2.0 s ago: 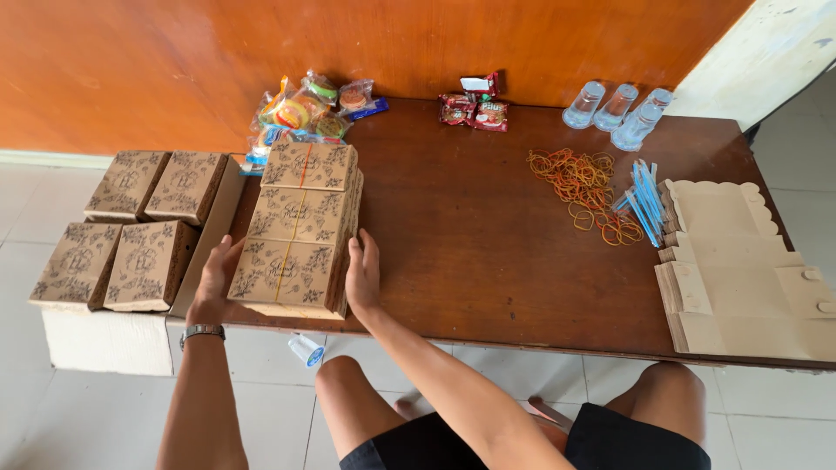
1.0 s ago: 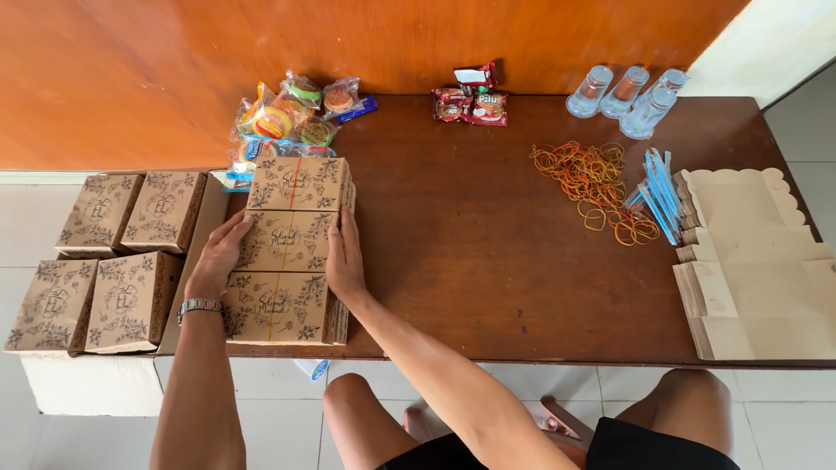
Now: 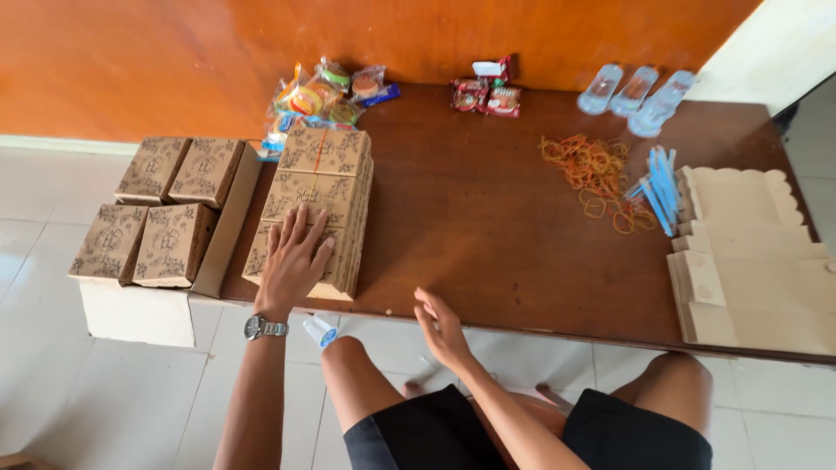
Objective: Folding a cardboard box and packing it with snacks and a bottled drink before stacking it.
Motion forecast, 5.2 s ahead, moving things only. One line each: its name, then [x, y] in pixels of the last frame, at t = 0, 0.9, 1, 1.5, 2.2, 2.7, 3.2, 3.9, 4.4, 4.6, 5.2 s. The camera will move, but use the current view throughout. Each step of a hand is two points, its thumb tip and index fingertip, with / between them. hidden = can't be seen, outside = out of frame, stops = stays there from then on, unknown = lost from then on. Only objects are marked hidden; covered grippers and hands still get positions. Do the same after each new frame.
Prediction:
left hand: [335, 242]/[328, 213] [328, 235]/[322, 212] [327, 235]/[322, 212] [327, 233]/[322, 212] [327, 232]/[323, 212] [325, 232]/[321, 212] [485, 317]/[484, 294] stops
right hand: [417, 309]/[416, 291] [645, 338]/[638, 329] [641, 335]/[633, 328] [639, 337]/[631, 329] [638, 336]/[632, 327] [636, 334]/[630, 327] [673, 313]/[684, 307] [693, 327]/[710, 313] [712, 330]/[713, 320] [733, 322]/[729, 318] [821, 295]/[826, 293]

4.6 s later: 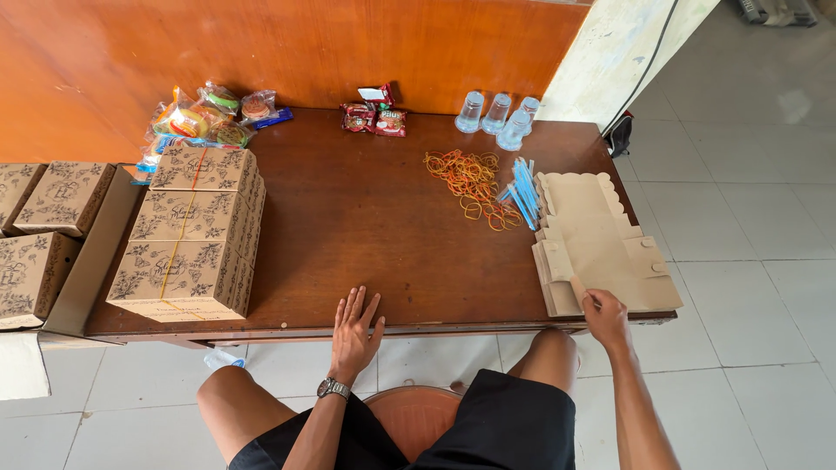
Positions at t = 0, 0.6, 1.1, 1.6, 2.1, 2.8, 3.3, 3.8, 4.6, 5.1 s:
flat unfolded cardboard box: [594, 244] [597, 238] [606, 233] [596, 241] [598, 244] [600, 241] [621, 225] [665, 173] [454, 224] [398, 256]
left hand: [382, 318]/[380, 296] [381, 318]/[380, 296] [383, 317]/[379, 293] [383, 317]/[380, 296] [381, 318]/[380, 296] [381, 319]/[380, 297] [381, 318]/[378, 294] [384, 317]/[379, 293] [381, 317]/[378, 296] [350, 308]/[353, 290]
right hand: [585, 295]/[584, 293] [634, 264]/[637, 262] [661, 239]/[662, 243] [605, 273]/[605, 266] [560, 278]/[572, 279] [590, 263]/[592, 277] [653, 228]/[663, 239] [733, 176]/[740, 200] [415, 239]/[423, 237] [398, 303]/[400, 287]

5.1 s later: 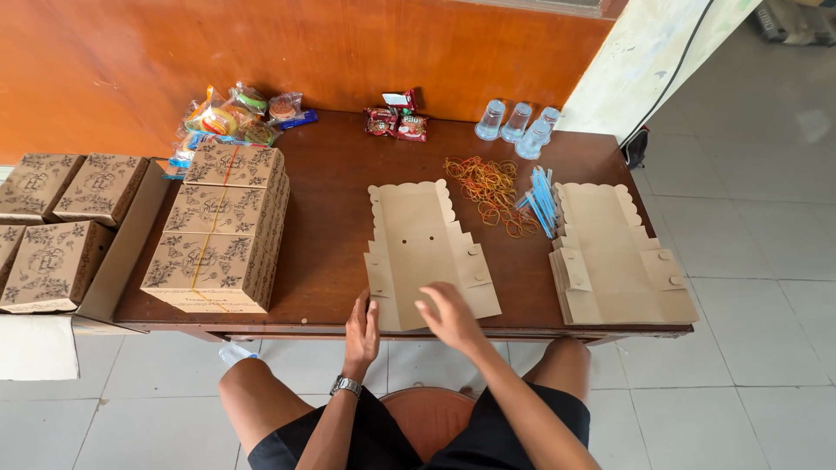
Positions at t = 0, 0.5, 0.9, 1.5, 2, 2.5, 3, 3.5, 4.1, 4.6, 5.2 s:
left hand: [370, 305]/[372, 288] [380, 310]/[385, 291] [389, 304]/[383, 289] [395, 283]/[380, 262] [398, 272]/[385, 249] [395, 273]/[385, 249] [394, 273]/[384, 250] [406, 226]/[395, 199] [395, 243]/[389, 211] [423, 332]/[413, 297] [414, 335]/[415, 302]
right hand: [417, 303]/[420, 287] [462, 315]/[469, 294] [467, 304]/[470, 298] [449, 280]/[467, 259] [442, 265]/[458, 245] [442, 266]/[459, 244] [441, 267]/[459, 246] [442, 265]/[461, 242] [446, 265]/[460, 242] [449, 264]/[461, 246] [444, 346]/[456, 299]

